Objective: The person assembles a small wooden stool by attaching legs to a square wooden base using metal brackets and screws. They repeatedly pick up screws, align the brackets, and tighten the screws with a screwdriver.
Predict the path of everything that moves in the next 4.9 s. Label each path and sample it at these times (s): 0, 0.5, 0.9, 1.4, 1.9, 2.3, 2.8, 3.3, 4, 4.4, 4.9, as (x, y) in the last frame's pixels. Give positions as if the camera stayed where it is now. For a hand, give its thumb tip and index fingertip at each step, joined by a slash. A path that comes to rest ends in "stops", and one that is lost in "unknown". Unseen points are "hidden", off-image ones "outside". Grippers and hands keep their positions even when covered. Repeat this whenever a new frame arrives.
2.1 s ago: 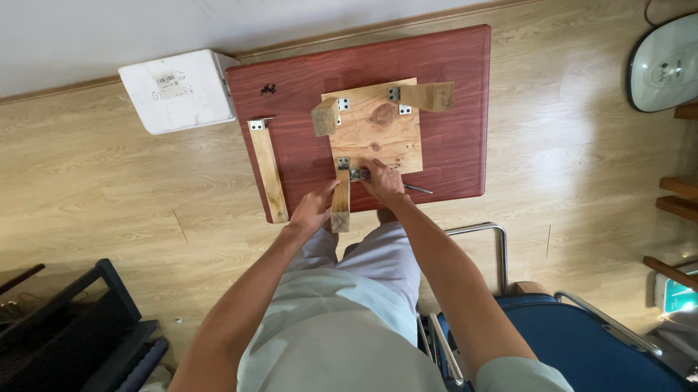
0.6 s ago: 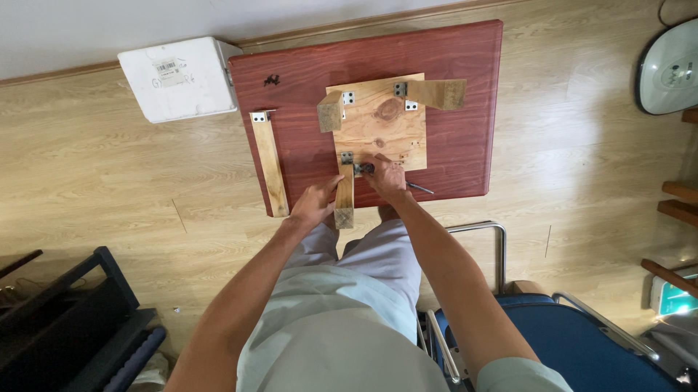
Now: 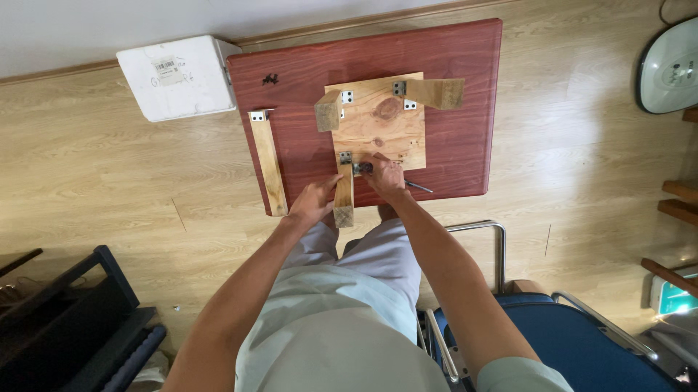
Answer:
dark-handled screwdriver: (365, 168) (365, 167) (366, 168) (377, 172) (397, 173) (392, 185) (394, 183) (392, 183) (405, 181) (395, 173) (363, 161)
left hand: (335, 203)/(342, 170) (332, 207)/(336, 176) (334, 204)/(342, 168) (300, 183)/(305, 173) (262, 83)/(257, 71) (275, 84)/(271, 73) (272, 84)/(273, 76) (279, 81)/(276, 75) (285, 89)/(287, 91) (313, 139)/(309, 132) (324, 133)/(331, 133)
right hand: (362, 174)/(363, 163) (362, 172)/(363, 163) (360, 173)/(362, 162) (368, 171)/(371, 162) (383, 166)/(388, 158) (378, 176)/(382, 170) (379, 173)/(383, 166) (378, 173)/(382, 168) (390, 166)/(393, 160) (396, 164)/(398, 163) (371, 176)/(376, 160)

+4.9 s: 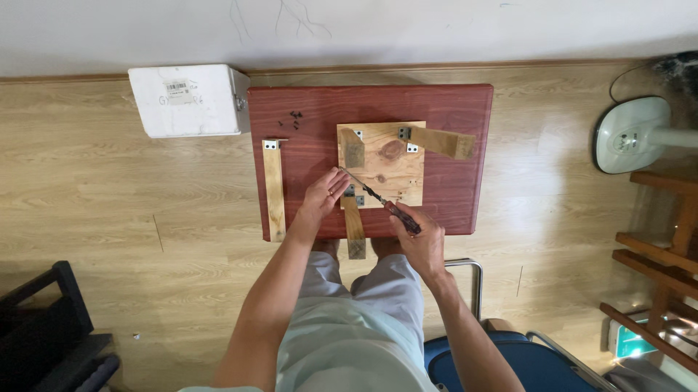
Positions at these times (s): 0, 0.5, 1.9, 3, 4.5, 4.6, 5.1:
dark-handled screwdriver: (385, 204) (378, 205) (376, 200) (379, 204) (361, 200) (361, 200) (356, 197)
small black screw: (340, 169) (336, 172) (341, 171) (350, 185) stops
left hand: (333, 170)/(339, 170) (331, 172)/(339, 171) (335, 171)/(344, 171) (350, 179)/(348, 188) (352, 191)/(357, 191) stops
right hand: (393, 218)/(398, 204) (386, 218)/(390, 204) (385, 217)/(384, 200) (387, 215)/(389, 203) (375, 220)/(366, 206) (378, 221)/(366, 207) (370, 218)/(364, 206)

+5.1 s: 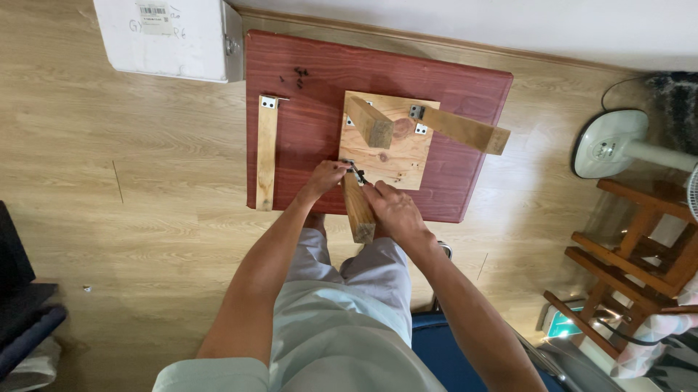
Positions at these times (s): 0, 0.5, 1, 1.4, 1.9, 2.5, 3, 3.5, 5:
left hand: (346, 166)/(352, 164) (362, 216)/(360, 215) (370, 196)/(368, 190) (380, 195)/(373, 193) (376, 243)/(360, 219) (378, 246)/(362, 220) (379, 246)/(362, 216) (380, 249)/(369, 223) (380, 251)/(368, 226)
right hand: (374, 202)/(368, 189) (370, 179)/(381, 186) (380, 181)/(383, 174) (370, 179)/(373, 173) (369, 184)/(378, 176) (377, 183)/(376, 176) (377, 189)/(373, 184) (371, 185)/(370, 182) (380, 191)/(378, 186)

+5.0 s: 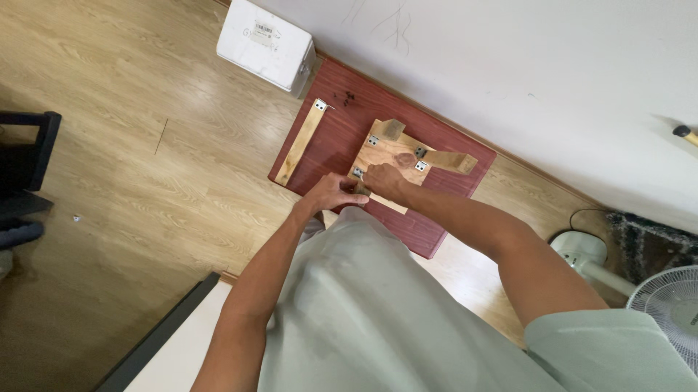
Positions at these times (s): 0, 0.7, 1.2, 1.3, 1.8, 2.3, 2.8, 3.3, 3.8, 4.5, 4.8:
dark-handled screwdriver: hidden (369, 170) (370, 170) (370, 169) (370, 168) (368, 165) (373, 162) (383, 160) (381, 155) stops
left hand: (366, 202)/(362, 189) (368, 201)/(361, 182) (368, 199)/(364, 183) (368, 199)/(363, 182) (370, 196)/(361, 178) (370, 195)/(362, 179) (365, 171)/(357, 165) (337, 149)/(332, 151) (349, 103)/(343, 106) stops
right hand: (375, 184)/(375, 181) (376, 179)/(380, 172) (375, 185)/(374, 181) (376, 188)/(373, 181) (369, 175)/(375, 173) (372, 169)/(376, 171) (377, 165)/(385, 171) (387, 168)/(391, 171) (385, 165)/(387, 170) stops

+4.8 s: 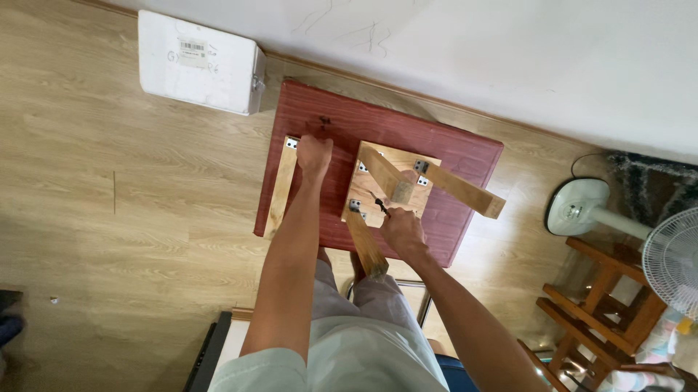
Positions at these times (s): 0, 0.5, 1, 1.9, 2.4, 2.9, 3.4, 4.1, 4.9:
dark-handled screwdriver: (381, 204) (384, 213) (382, 223) (381, 228) (380, 231) (374, 225) (371, 224) (365, 221) hidden
small black screw: hidden hidden (342, 192) (341, 192) (350, 204) (351, 203) (353, 204) hidden hidden
left hand: (329, 140)/(320, 146) (332, 190)/(333, 192) (335, 189)/(337, 189) (334, 191)/(342, 191) (346, 203)/(347, 211) (352, 204)/(354, 212) (353, 205)/(354, 213) (350, 220)/(350, 215) (379, 282)/(367, 263)
right hand: (387, 216)/(389, 217) (390, 224)/(395, 219) (390, 237)/(395, 231) (388, 239)/(392, 234) (391, 244)/(390, 236) (383, 241)/(385, 239) (375, 239)/(381, 235) (369, 227)/(380, 225) (373, 234)/(373, 221)

